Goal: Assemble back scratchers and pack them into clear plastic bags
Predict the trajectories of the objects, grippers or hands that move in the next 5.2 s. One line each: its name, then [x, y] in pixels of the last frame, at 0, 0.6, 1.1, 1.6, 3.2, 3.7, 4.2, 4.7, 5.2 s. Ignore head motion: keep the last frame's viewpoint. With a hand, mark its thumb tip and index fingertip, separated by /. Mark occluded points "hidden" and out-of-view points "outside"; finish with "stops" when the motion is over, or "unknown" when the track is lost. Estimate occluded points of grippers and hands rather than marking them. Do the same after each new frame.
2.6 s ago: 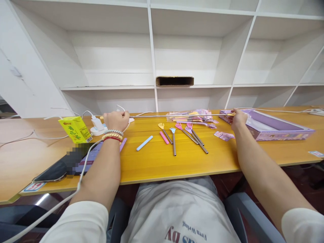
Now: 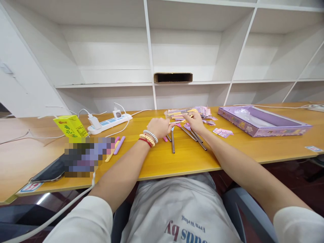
yellow telescopic back scratcher with yellow handle: [178, 115] [180, 116] [181, 120] [183, 115] [190, 114] [190, 114] [191, 114] [186, 117] [186, 116]
right hand: [183, 114]/[191, 121] [181, 116]/[187, 121] [187, 114]/[191, 117] [191, 109]/[194, 110] [187, 108]/[186, 117] [186, 109]/[185, 118] [185, 112]/[185, 118] [181, 119]/[182, 121] [196, 104]/[188, 113]

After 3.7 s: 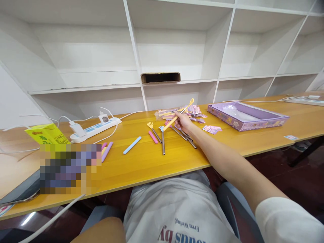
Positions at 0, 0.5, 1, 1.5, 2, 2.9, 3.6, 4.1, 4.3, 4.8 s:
yellow telescopic back scratcher with yellow handle: [179, 114] [180, 114] [175, 117] [174, 116] [173, 120] [178, 118] [174, 128] [175, 136] stops
right hand: [174, 109]/[174, 118] [174, 113]/[174, 118] [170, 119]/[171, 121] [184, 104]/[176, 113] [183, 105]/[183, 112] [170, 117]/[176, 122] [168, 126]/[171, 129] [170, 132]/[172, 132] [170, 134]/[173, 134] [171, 135]/[173, 135]

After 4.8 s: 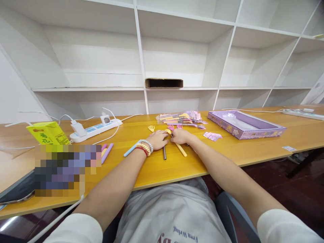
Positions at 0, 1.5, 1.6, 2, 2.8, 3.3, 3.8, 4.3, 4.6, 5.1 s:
yellow telescopic back scratcher with yellow handle: [177, 142] [176, 142] [176, 142] [176, 142] [176, 142] [178, 127] [181, 123] [179, 119] [181, 123] [180, 124]
clear plastic bag: hidden hidden [241, 102] [174, 107] [156, 125] [147, 121] [162, 120] [132, 113] [129, 112] [127, 113]
left hand: [169, 141]/[170, 139] [166, 134]/[165, 132] [166, 134]/[165, 132] [159, 115]/[171, 127] [158, 125]/[152, 120] [147, 117]/[146, 117] [151, 117]/[157, 119] [164, 124]/[163, 128] [163, 123]/[162, 128] [161, 122]/[161, 126]

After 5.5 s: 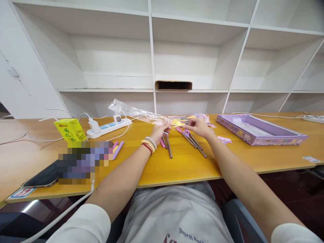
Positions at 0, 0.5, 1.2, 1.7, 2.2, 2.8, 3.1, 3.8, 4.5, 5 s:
yellow telescopic back scratcher with yellow handle: [188, 126] [187, 128] [175, 126] [166, 124] [163, 123] [166, 124] [165, 122] [164, 124] [162, 122] [158, 120]
clear plastic bag: [140, 114] [142, 111] [139, 108] [141, 116] [145, 118] [154, 120] [154, 120] [160, 121] [157, 121] [155, 117]
left hand: [170, 123]/[169, 127] [171, 123]/[172, 125] [168, 119]/[166, 121] [169, 122]/[169, 123] [162, 117]/[166, 121] [170, 122]/[170, 124] [167, 119]/[168, 122] [164, 120]/[166, 122] [164, 118]/[165, 121] [170, 121]/[170, 123]
right hand: [183, 127]/[191, 128] [180, 129]/[188, 129] [175, 131]/[178, 129] [175, 131]/[179, 133] [175, 129]/[180, 130] [181, 119]/[180, 122] [181, 119]/[178, 121] [185, 135]/[176, 126] [180, 132]/[178, 127] [177, 131]/[177, 130]

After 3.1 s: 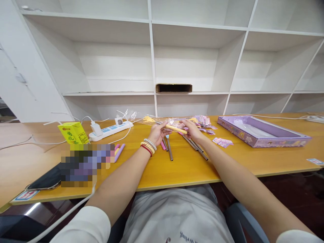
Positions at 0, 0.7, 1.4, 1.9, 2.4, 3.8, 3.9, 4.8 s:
yellow telescopic back scratcher with yellow handle: [165, 125] [165, 126] [162, 125] [159, 122] [159, 122] [163, 126] [163, 126] [161, 129]
left hand: [167, 122]/[168, 124] [165, 122]/[166, 124] [164, 121]/[166, 123] [170, 124]/[171, 126] [170, 123]/[170, 125] [173, 129]/[173, 130] [173, 129]/[172, 128] [156, 117]/[162, 120]
right hand: [181, 121]/[179, 123] [185, 138]/[176, 129] [181, 134]/[178, 129] [178, 133]/[178, 132] [180, 130]/[180, 131] [175, 145]/[177, 140] [176, 145]/[178, 141] [175, 143]/[176, 135]

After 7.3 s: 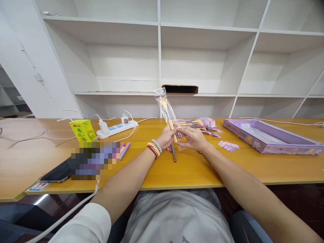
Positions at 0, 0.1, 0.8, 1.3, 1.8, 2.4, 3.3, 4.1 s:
yellow telescopic back scratcher with yellow handle: [170, 120] [169, 120] [172, 128] [165, 124] [171, 122] [171, 118] [174, 114] [177, 113]
clear plastic bag: [169, 115] [168, 115] [172, 123] [164, 120] [169, 115] [170, 112] [173, 110] [177, 108]
left hand: [181, 128]/[179, 127] [181, 128]/[178, 128] [182, 133]/[179, 133] [174, 128]/[173, 128] [181, 128]/[181, 127] [187, 138]/[181, 127] [185, 135]/[180, 127] [186, 133]/[181, 130]
right hand: [179, 141]/[176, 130] [178, 141]/[176, 131] [176, 146]/[176, 141] [176, 143]/[175, 142] [179, 135]/[181, 138] [183, 133]/[186, 136] [183, 131]/[186, 135] [185, 129]/[188, 133]

